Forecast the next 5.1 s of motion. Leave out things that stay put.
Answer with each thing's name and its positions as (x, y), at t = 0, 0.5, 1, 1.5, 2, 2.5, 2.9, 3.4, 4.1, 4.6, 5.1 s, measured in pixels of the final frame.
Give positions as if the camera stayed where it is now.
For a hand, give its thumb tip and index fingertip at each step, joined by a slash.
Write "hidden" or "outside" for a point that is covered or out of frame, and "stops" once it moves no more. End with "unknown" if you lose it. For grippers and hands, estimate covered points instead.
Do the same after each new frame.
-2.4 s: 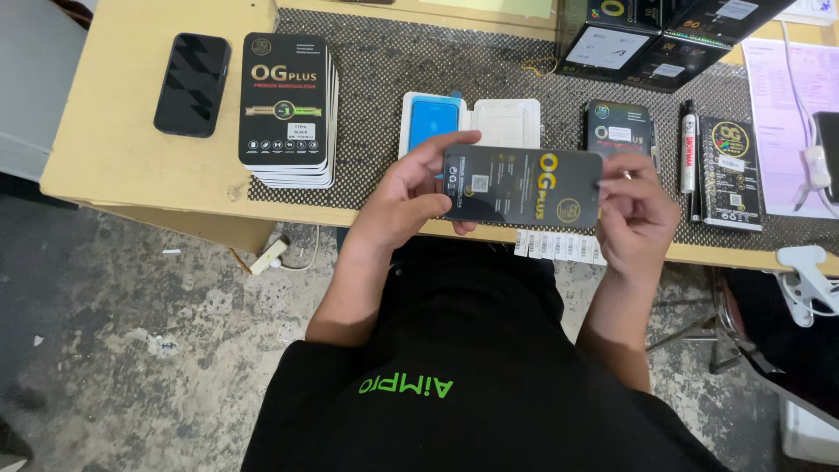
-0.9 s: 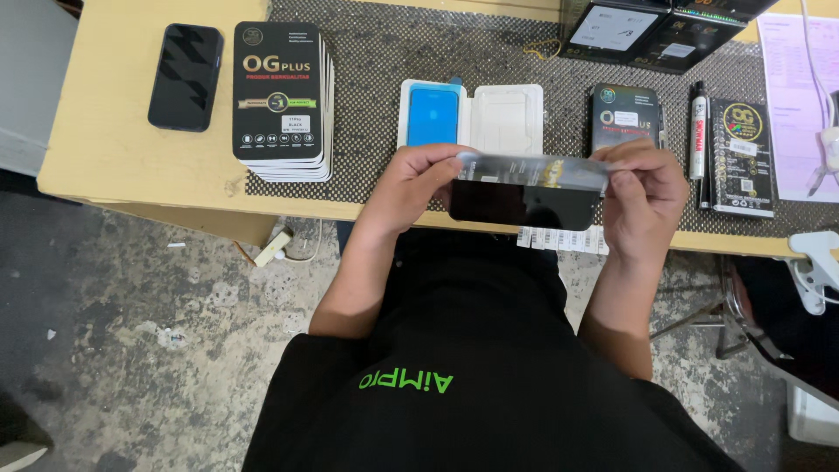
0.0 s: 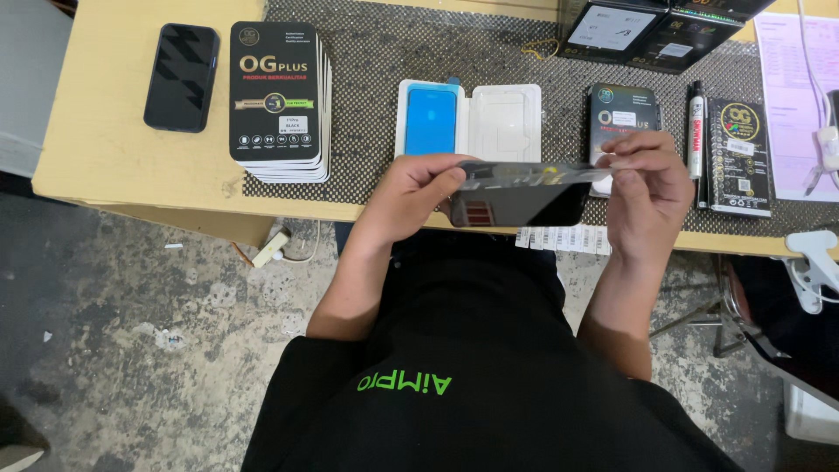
phone display panel with OG Plus film: (523, 197) (535, 193) (519, 105) (528, 107) (538, 117) (558, 141) (540, 129) (559, 144) (570, 159) (581, 176) (580, 179)
left hand: (461, 172)/(486, 164) (463, 173)/(487, 163) (484, 160)/(475, 134) (500, 172)/(483, 150) (502, 182)/(485, 155) (511, 195)/(500, 170) (504, 189)/(490, 161) (517, 207)/(502, 177) (527, 216)/(514, 190) (535, 227)/(522, 203) (537, 228)/(522, 206)
right hand: (617, 165)/(620, 163) (625, 204)/(626, 201) (564, 223)/(564, 174) (505, 256)/(495, 180) (551, 231)/(565, 150) (553, 224)/(565, 144) (570, 177)/(572, 186) (557, 177)/(549, 168) (563, 176)/(573, 137) (565, 169)/(575, 144) (620, 147)/(573, 137)

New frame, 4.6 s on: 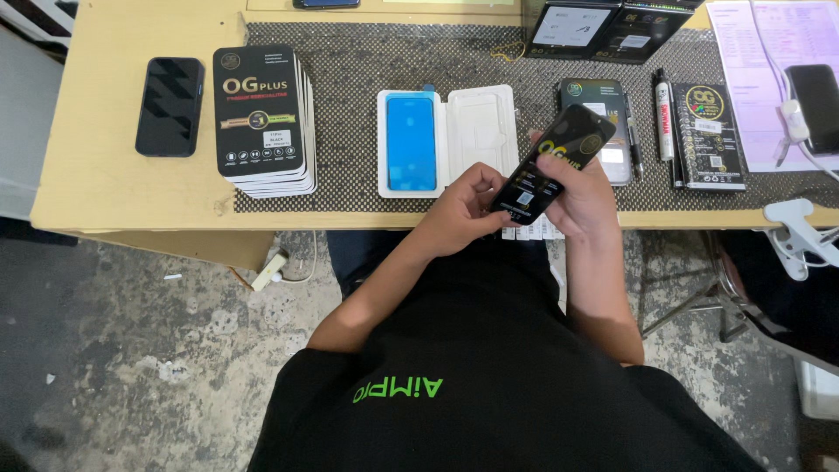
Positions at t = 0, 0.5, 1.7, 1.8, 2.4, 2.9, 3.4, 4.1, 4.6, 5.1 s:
phone display panel with OG Plus film: (553, 165) (552, 167) (558, 167) (557, 163) (529, 180) (528, 180) (567, 150) (573, 145) (585, 129) (584, 133)
left hand: (515, 217)/(500, 196) (516, 217)/(500, 198) (514, 218)/(502, 194) (514, 216)/(501, 193) (547, 154)/(544, 116) (508, 134)/(529, 147) (534, 190)/(537, 150) (508, 163)/(535, 144) (528, 179)/(533, 154) (514, 166)/(530, 141)
right hand: (539, 161)/(546, 136) (587, 134)/(542, 130) (634, 116)/(586, 111) (666, 127)/(582, 117) (541, 172)/(540, 157) (540, 172)/(537, 159) (585, 144)/(588, 131) (590, 141)/(596, 133) (613, 127)/(621, 118) (610, 131)/(618, 121)

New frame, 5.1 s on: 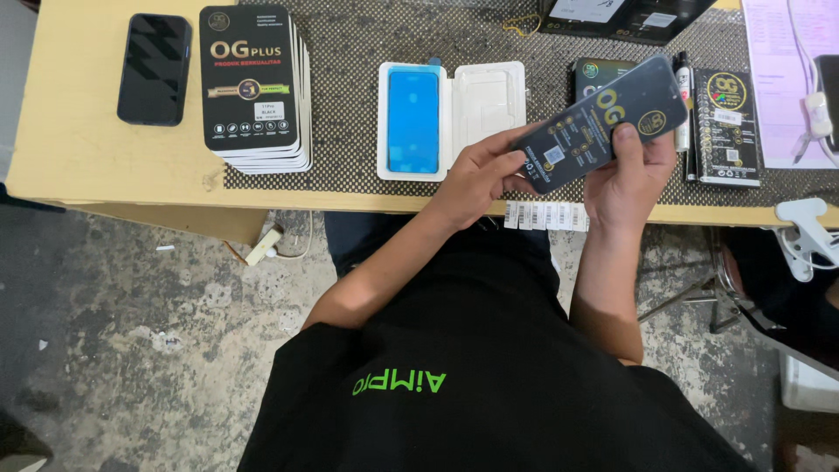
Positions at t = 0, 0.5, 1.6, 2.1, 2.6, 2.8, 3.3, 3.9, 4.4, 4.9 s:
phone display panel with OG Plus film: (599, 123) (591, 136) (535, 131) (535, 127) (522, 118) (506, 108) (502, 109) (506, 112) (516, 85) (495, 93)
left hand: (521, 156)/(540, 129) (508, 143)/(547, 128) (516, 147)/(517, 125) (522, 153)/(518, 142) (510, 143)/(505, 131) (498, 134)/(494, 124) (499, 138)/(490, 128) (503, 142)/(495, 136) (501, 131)/(462, 71) (476, 125)/(483, 89)
right hand: (626, 122)/(636, 112) (613, 132)/(622, 116) (565, 138)/(549, 119) (546, 143)/(536, 142) (557, 148)/(537, 134) (516, 161)/(512, 139) (568, 137)/(527, 147) (577, 139)/(533, 136) (531, 134)/(530, 114) (498, 149)/(501, 121)

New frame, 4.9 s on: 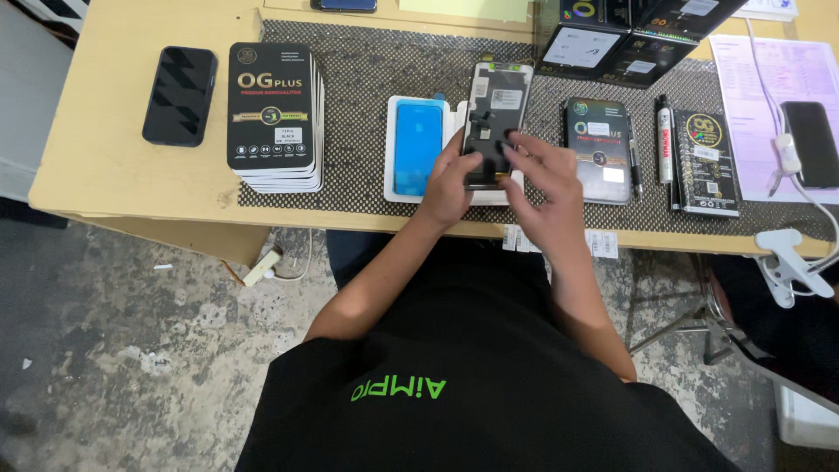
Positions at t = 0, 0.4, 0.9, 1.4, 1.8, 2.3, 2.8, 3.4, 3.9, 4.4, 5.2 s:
phone display panel with OG Plus film: (496, 125) (506, 138) (516, 151) (523, 158) (520, 158) (522, 159) (519, 161) (520, 162) (527, 172) stops
left hand: (477, 153)/(484, 121) (481, 159)/(490, 130) (492, 173)/(509, 148) (492, 179)/(520, 158) (492, 180)/(518, 156) (499, 184)/(525, 164) (491, 181)/(516, 162) (491, 181)/(515, 163) (498, 187)/(524, 168) stops
right hand: (498, 174)/(501, 148) (515, 175)/(516, 152) (521, 170)/(525, 143) (537, 166)/(551, 129) (553, 167)/(563, 132) (558, 169)/(567, 131) (561, 170)/(566, 135) (569, 170)/(570, 136) (570, 155)/(579, 153) (571, 151)/(583, 156) (587, 145)/(604, 125)

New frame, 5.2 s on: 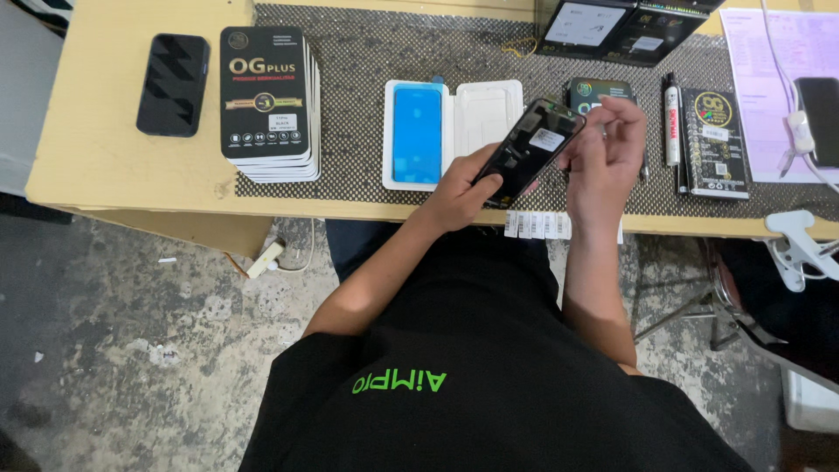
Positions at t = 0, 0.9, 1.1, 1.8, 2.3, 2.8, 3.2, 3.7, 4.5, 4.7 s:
phone display panel with OG Plus film: (528, 152) (530, 153) (530, 154) (500, 123) (503, 129) (518, 130) (525, 139) (530, 149) stops
small white barcode sticker: (618, 229) (618, 229) (618, 229) (618, 229) (618, 229) (619, 228) (648, 217) (533, 148) stops
left hand: (497, 169)/(522, 148) (500, 172)/(522, 148) (494, 168)/(522, 151) (477, 152)/(489, 117) (484, 155)/(495, 126) (510, 167)/(508, 125) (514, 175)/(514, 145) (515, 185)/(513, 156) stops
right hand: (589, 126)/(606, 104) (592, 128)/(557, 92) (559, 135)/(561, 105) (544, 144)/(540, 111) (652, 170)/(640, 158) (622, 243)/(612, 244) (649, 225)/(645, 242) (525, 151)/(546, 146) (526, 147)/(554, 145) (521, 149)/(569, 148)

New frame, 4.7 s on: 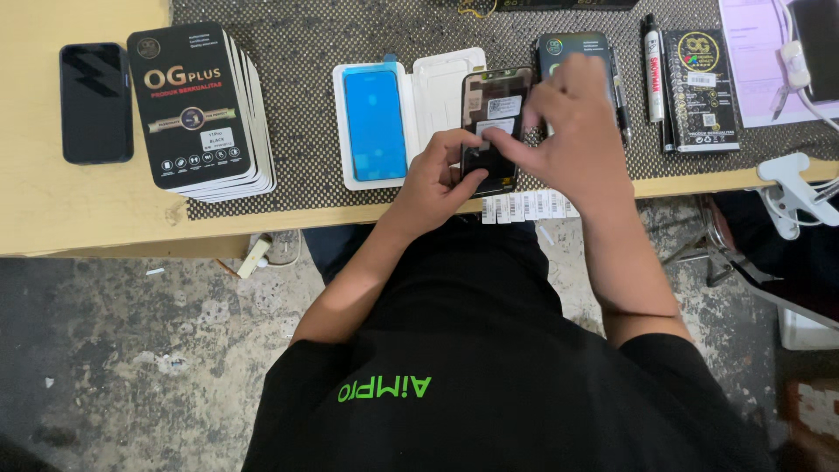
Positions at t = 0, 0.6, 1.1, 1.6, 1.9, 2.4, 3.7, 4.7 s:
black and clear pen: (620, 102) (620, 102) (664, 101) (594, 161) (596, 160) (596, 162) (594, 156) (619, 89)
left hand: (483, 174)/(477, 144) (481, 175)/(475, 139) (477, 176)/(471, 137) (485, 182)/(488, 127) (485, 183)/(486, 122) (487, 186)/(488, 129) (486, 177)/(484, 118) (480, 175)/(480, 125)
right hand: (485, 132)/(537, 127) (642, 125)/(632, 126) (652, 117)/(683, 90) (517, 154)/(532, 147) (514, 152)/(530, 150) (520, 147)/(532, 152) (517, 148)/(531, 152) (580, 138)/(586, 119)

